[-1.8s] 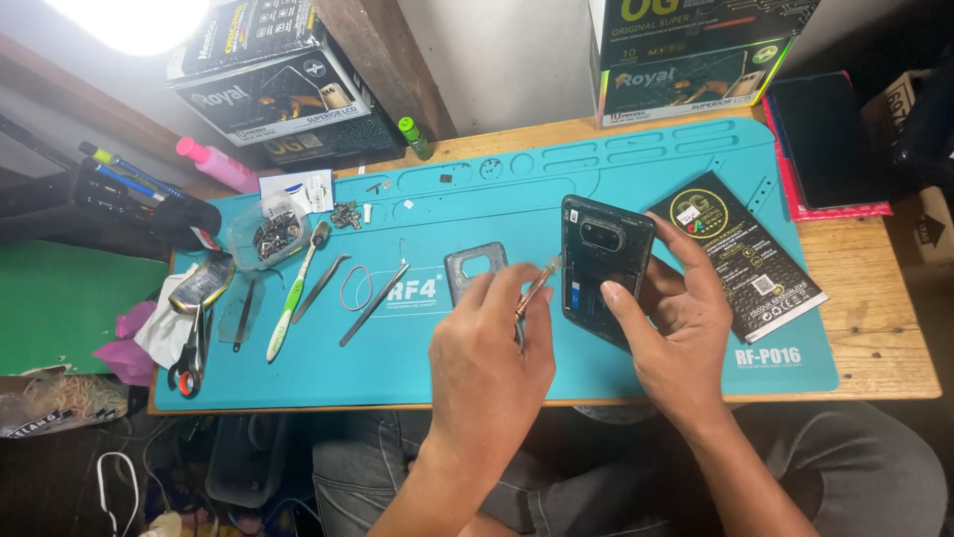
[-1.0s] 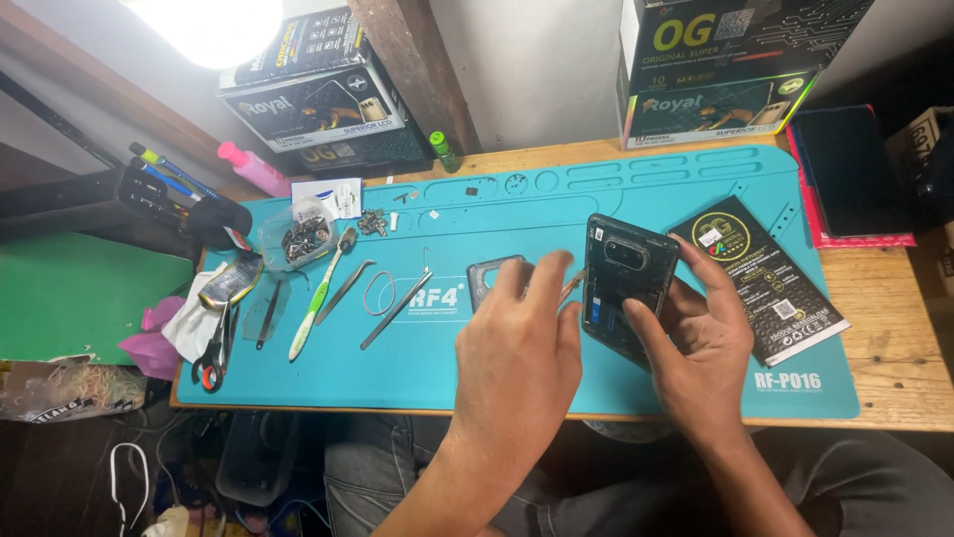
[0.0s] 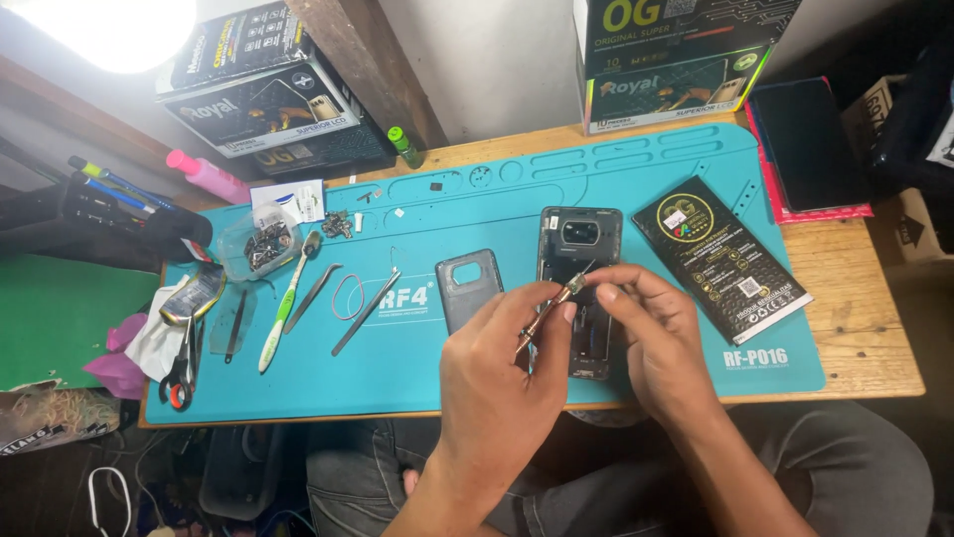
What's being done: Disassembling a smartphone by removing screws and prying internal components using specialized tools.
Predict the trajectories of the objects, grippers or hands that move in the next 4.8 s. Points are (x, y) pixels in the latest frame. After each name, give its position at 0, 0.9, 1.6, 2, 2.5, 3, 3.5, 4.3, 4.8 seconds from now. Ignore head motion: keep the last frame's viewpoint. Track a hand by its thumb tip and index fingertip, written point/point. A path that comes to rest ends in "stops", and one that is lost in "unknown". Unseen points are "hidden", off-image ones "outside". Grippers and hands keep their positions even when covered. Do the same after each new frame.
black smartphone with back cover removed: (577, 286) (580, 283) (589, 275) (605, 268) stops
metal precision screwdriver: (549, 312) (558, 333) (543, 318) (556, 312) (563, 296) (583, 274) (582, 272) (586, 271) (573, 301)
left hand: (563, 309)/(561, 294) (576, 328)/(574, 312) (551, 316)/(554, 301) (567, 308)/(571, 291) (577, 291)/(579, 273) (573, 281)/(578, 291) (579, 277)/(569, 304) (583, 276)/(580, 278) (587, 297)/(586, 289)
right hand: (604, 288)/(591, 281) (615, 283)/(610, 285) (600, 286)/(663, 195) (614, 285)/(658, 226) (609, 291)/(648, 232) (607, 287)/(641, 234) (605, 291)/(642, 235) (609, 292)/(643, 237) (626, 281)/(623, 262)

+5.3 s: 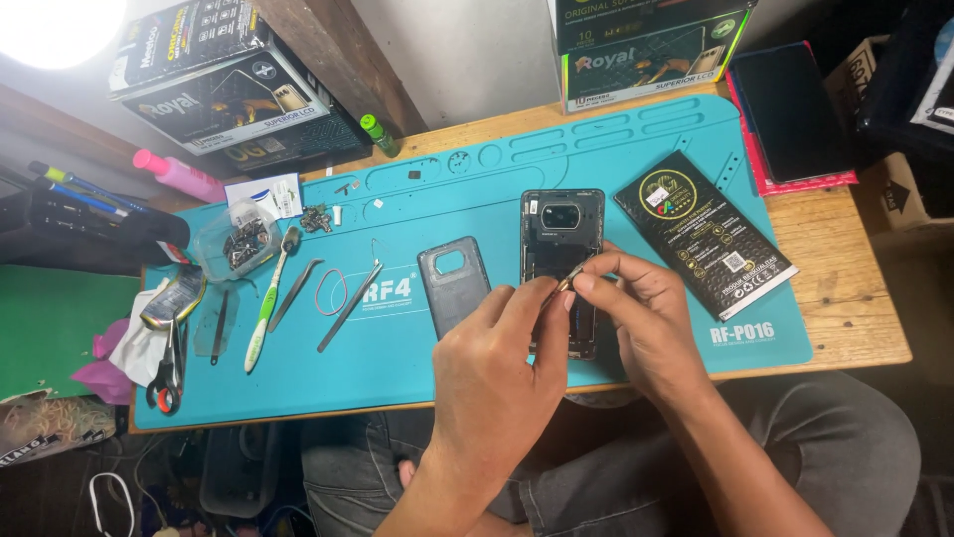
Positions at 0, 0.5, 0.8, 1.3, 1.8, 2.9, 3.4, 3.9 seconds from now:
black smartphone with back cover removed: (560, 265) (560, 265) (562, 264) (562, 262) (569, 232) (574, 219) stops
metal precision screwdriver: (560, 289) (537, 306) (536, 315) (534, 316) (499, 282) (556, 267) (565, 260) (569, 263)
left hand: (558, 297)/(557, 288) (546, 303)/(545, 294) (549, 309)/(550, 302) (548, 310)/(547, 302) (511, 278)/(512, 265) (575, 267)/(549, 225) (580, 260)/(556, 234) (588, 266)/(559, 217)
right hand: (578, 279)/(579, 288) (592, 268)/(581, 272) (596, 265)/(582, 267) (593, 268)/(582, 267) (576, 236)/(617, 151) (580, 238)/(614, 188) (584, 237)/(615, 185) (591, 247)/(625, 186)

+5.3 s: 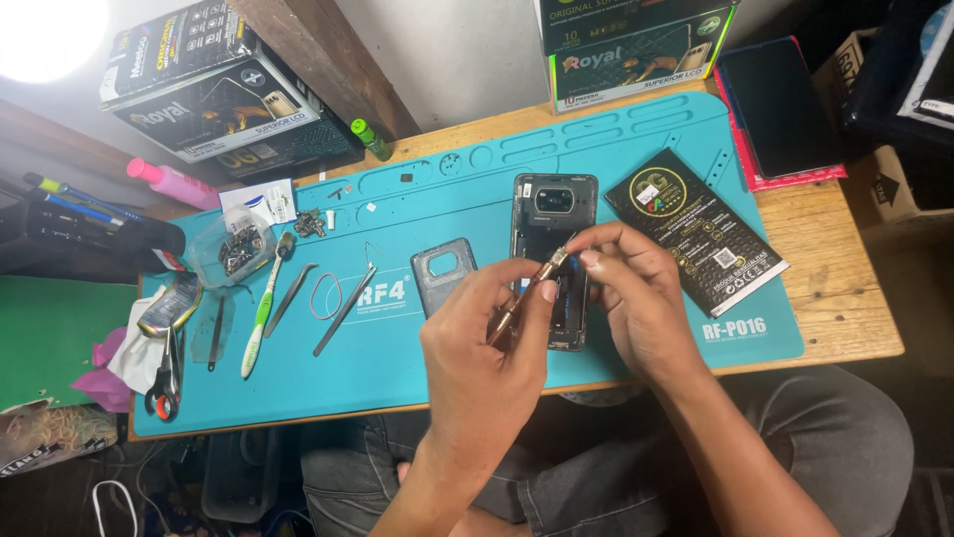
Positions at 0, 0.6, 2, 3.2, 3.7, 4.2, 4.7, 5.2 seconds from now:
black smartphone with back cover removed: (552, 254) (540, 258) (551, 252) (562, 241) (562, 239) (549, 233) (509, 219) (529, 218)
metal precision screwdriver: (528, 291) (529, 292) (526, 302) (472, 259) (489, 230) (477, 209) (422, 200) (480, 228)
left hand: (544, 285)/(543, 275) (542, 284)/(541, 276) (536, 296)/(539, 292) (486, 242)/(493, 237) (479, 237)/(485, 266) (469, 219)/(457, 269) (415, 203)/(420, 211) (479, 221)/(494, 229)
right hand: (585, 254)/(570, 253) (564, 273)/(563, 272) (582, 252)/(571, 254) (575, 261)/(600, 200) (574, 260)/(595, 198) (563, 253)/(583, 190) (525, 236)/(533, 168) (559, 212)/(544, 200)

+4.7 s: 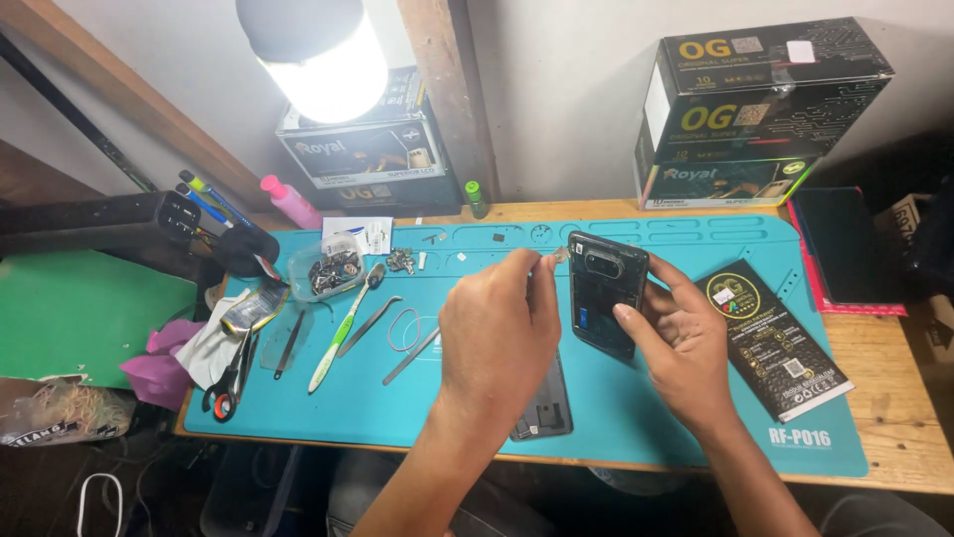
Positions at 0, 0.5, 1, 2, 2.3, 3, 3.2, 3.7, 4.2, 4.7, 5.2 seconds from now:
black smartphone with back cover removed: (605, 294) (623, 297) (627, 300) (628, 300) (627, 300) (630, 298) (639, 291) stops
metal precision screwdriver: (549, 264) (603, 299) (638, 309) (625, 331) (621, 335) (606, 329) (609, 323) (629, 318) (634, 314) (644, 303) (641, 306)
left hand: (545, 266)/(541, 273) (607, 293)/(612, 301) (637, 313)/(639, 313) (634, 328)/(631, 332) (629, 328)/(629, 333) (614, 330)/(618, 322) (618, 320)/(624, 311) (638, 316)/(644, 305) (642, 313)/(645, 301) (642, 308)/(639, 306) (643, 309)/(634, 307)
right hand: (618, 312)/(636, 254) (654, 297)/(639, 284) (655, 299)/(644, 300) (659, 305)/(648, 300) (658, 305)/(648, 302) (651, 309)/(699, 229) (655, 305)/(683, 250) (650, 311)/(679, 259) (648, 311)/(676, 261) stops

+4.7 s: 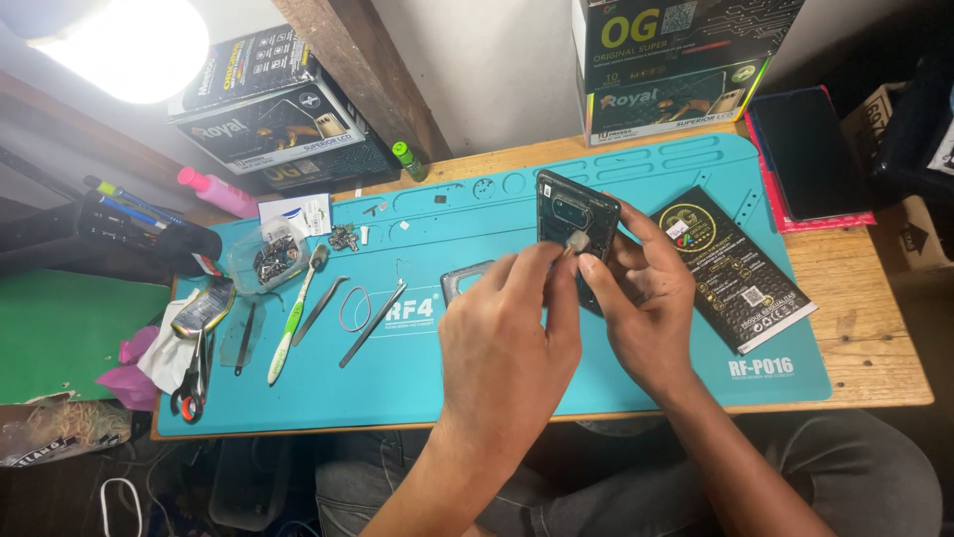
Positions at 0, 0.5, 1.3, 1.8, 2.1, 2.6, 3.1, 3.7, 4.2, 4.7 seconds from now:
black smartphone with back cover removed: (575, 236) (575, 239) (565, 258) (559, 258) (557, 259) (570, 256) stops
metal precision screwdriver: (565, 257) (564, 260) (551, 282) (578, 270) (564, 292) (546, 305) (548, 305) (530, 285) (542, 277) (540, 278)
left hand: (563, 263)/(561, 261) (565, 263)/(557, 262) (565, 279)/(562, 269) (566, 278)/(575, 265) (571, 290)/(576, 280) (566, 298)/(560, 291) (563, 300)/(562, 288) (542, 277)/(546, 270) (563, 281)/(524, 228) (556, 279)/(530, 245)
right hand: (588, 259)/(610, 201) (586, 263)/(606, 204) (599, 265)/(588, 264) (591, 271)/(581, 276) (596, 276)/(588, 283) (605, 256)/(597, 255) (601, 262)/(591, 257) (585, 267)/(617, 194) (582, 268)/(608, 201) (580, 269)/(605, 204)

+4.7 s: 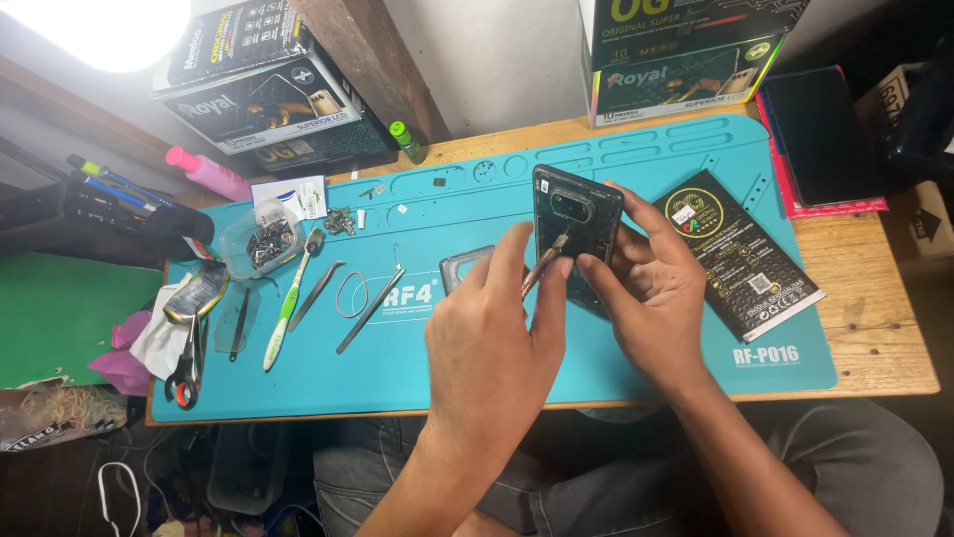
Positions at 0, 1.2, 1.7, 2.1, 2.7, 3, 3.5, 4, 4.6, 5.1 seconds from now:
black smartphone with back cover removed: (575, 237) (556, 254) stops
metal precision screwdriver: (543, 264) (558, 278) (568, 263) (536, 288) (545, 294) (547, 296) (551, 294) (542, 297) (545, 301) (546, 304)
left hand: (560, 265)/(533, 231) (545, 272)/(562, 262) (544, 275)/(563, 264) (551, 280)/(550, 267) (560, 287)/(561, 279) (564, 290)/(563, 280) (569, 285)/(568, 275) (556, 289)/(557, 281) (556, 294)/(559, 281) (560, 297)/(562, 283)
right hand: (584, 256)/(611, 187) (590, 256)/(582, 265) (588, 258)/(577, 268) (590, 255)/(581, 252) (599, 247)/(586, 244) (605, 243)/(593, 239) (606, 242)/(597, 236) (604, 246)/(592, 241) (603, 250)/(594, 247) (605, 249)/(597, 248)

